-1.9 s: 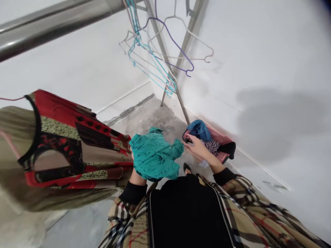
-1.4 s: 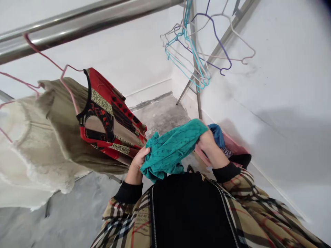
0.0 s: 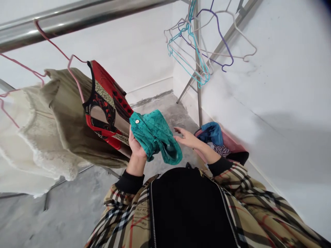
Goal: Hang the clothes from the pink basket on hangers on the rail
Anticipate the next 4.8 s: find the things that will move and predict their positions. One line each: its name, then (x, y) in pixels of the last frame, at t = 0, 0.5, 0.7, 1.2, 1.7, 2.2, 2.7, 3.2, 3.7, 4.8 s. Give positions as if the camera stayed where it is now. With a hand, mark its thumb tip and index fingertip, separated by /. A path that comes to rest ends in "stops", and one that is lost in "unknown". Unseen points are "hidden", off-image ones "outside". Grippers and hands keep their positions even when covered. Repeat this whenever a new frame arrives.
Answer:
green short-sleeved shirt: (155, 136) (156, 142) (162, 143) (175, 145) (178, 148) (175, 150) (173, 143) (171, 143) (155, 160) (159, 158)
left hand: (130, 124)/(144, 118) (133, 130)/(144, 127) (137, 136)/(147, 134) (157, 143)/(155, 138) (169, 144)/(165, 141) (166, 140)/(167, 139) (160, 144)/(160, 139) (148, 138)/(150, 137) (152, 146)/(151, 149) (150, 147)/(151, 147)
right hand: (173, 137)/(171, 130) (171, 143)/(172, 147) (180, 131)/(177, 135) (184, 126)/(180, 131) (183, 129)/(179, 135) (183, 138)/(179, 130) (198, 129)/(193, 123) (195, 131)/(186, 127) (199, 71)/(200, 66) (215, 58)/(216, 57)

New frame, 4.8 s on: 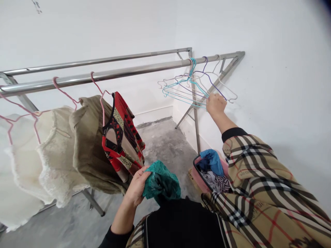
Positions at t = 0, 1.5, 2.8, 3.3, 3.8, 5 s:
green short-sleeved shirt: (162, 183) (152, 175) (164, 183) (166, 179) (165, 173) (176, 170)
pale pink wire hanger: (185, 90) hidden (171, 167) (167, 169) (158, 167) (181, 158)
left hand: (155, 170)/(155, 171) (140, 158)/(142, 159) (158, 173)/(158, 176) (152, 177)/(152, 180) (144, 172)/(145, 174) (142, 172)/(143, 170)

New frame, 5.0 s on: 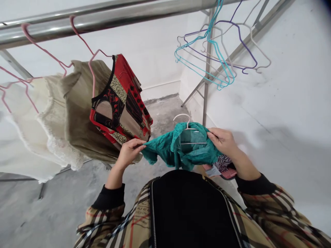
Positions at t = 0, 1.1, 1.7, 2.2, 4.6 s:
green short-sleeved shirt: (181, 147) (182, 153) (176, 154) (190, 119) (157, 44)
pale pink wire hanger: (187, 136) (172, 143) (167, 142) (174, 86) hidden
left hand: (146, 146)/(147, 144) (166, 145)/(164, 142) (157, 137)/(154, 131) (160, 148)/(158, 141) (198, 142)/(192, 143)
right hand: (208, 134)/(203, 133) (194, 140)/(194, 144) (206, 141)/(204, 147) (220, 102)/(211, 108) (227, 129)/(226, 129)

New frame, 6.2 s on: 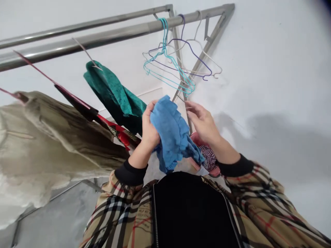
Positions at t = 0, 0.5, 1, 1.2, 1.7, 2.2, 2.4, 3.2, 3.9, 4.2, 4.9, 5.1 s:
blue ruffled garment: (171, 132) (108, 129) (106, 138) (110, 133) (143, 143) (159, 147) (156, 158) (144, 177) (154, 163) (149, 159) (151, 155) (158, 153)
turquoise wire hanger: hidden hidden hidden hidden (165, 73) (165, 73) (165, 73) (164, 69) (162, 65) (184, 133) (184, 153) (184, 155)
left hand: (167, 108)/(163, 103) (105, 130)/(108, 114) (61, 100)/(92, 100) (57, 118)/(69, 99) (114, 121)/(112, 115) (135, 152)/(139, 150) (132, 152)/(136, 155) (138, 160)/(140, 165) (145, 146)/(148, 141) (141, 140)/(144, 134) (148, 137)/(151, 131) (172, 157)/(175, 152)
right hand: (186, 112)/(183, 105) (153, 159)/(150, 152) (155, 151)/(154, 149) (133, 166)/(140, 151) (173, 119)/(167, 115) (178, 117)/(173, 118) (180, 137)/(181, 139) (187, 79)/(187, 79) (186, 77)/(182, 80) (191, 143)/(192, 143) (188, 152)/(189, 161) (179, 150)/(182, 159)

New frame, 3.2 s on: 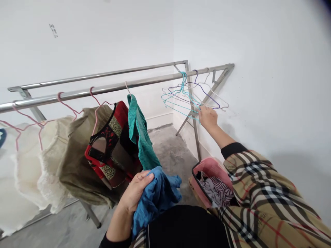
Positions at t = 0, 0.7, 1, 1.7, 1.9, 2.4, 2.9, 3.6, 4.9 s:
blue ruffled garment: (158, 195) (168, 182) (163, 177) (165, 173) (172, 172) (185, 176) (178, 173) (168, 179) (176, 171)
turquoise wire hanger: (181, 102) (181, 100) (197, 156) (197, 177) (197, 179) (195, 165) (193, 161) (190, 164) (175, 159)
left hand: (156, 175)/(156, 181) (162, 163)/(164, 159) (158, 157)/(160, 152) (164, 156)/(167, 151) (185, 179)/(188, 174) (176, 165)/(177, 160) (168, 161)/(170, 157) (161, 165)/(163, 162) (154, 164)/(154, 164)
right hand: (200, 111)/(199, 110) (200, 109)/(196, 111) (204, 167)/(205, 168) (200, 177)/(201, 188) (192, 173)/(194, 185) (197, 161)/(194, 163) (195, 173)/(194, 169) (181, 174)/(181, 173) (202, 162)/(199, 157)

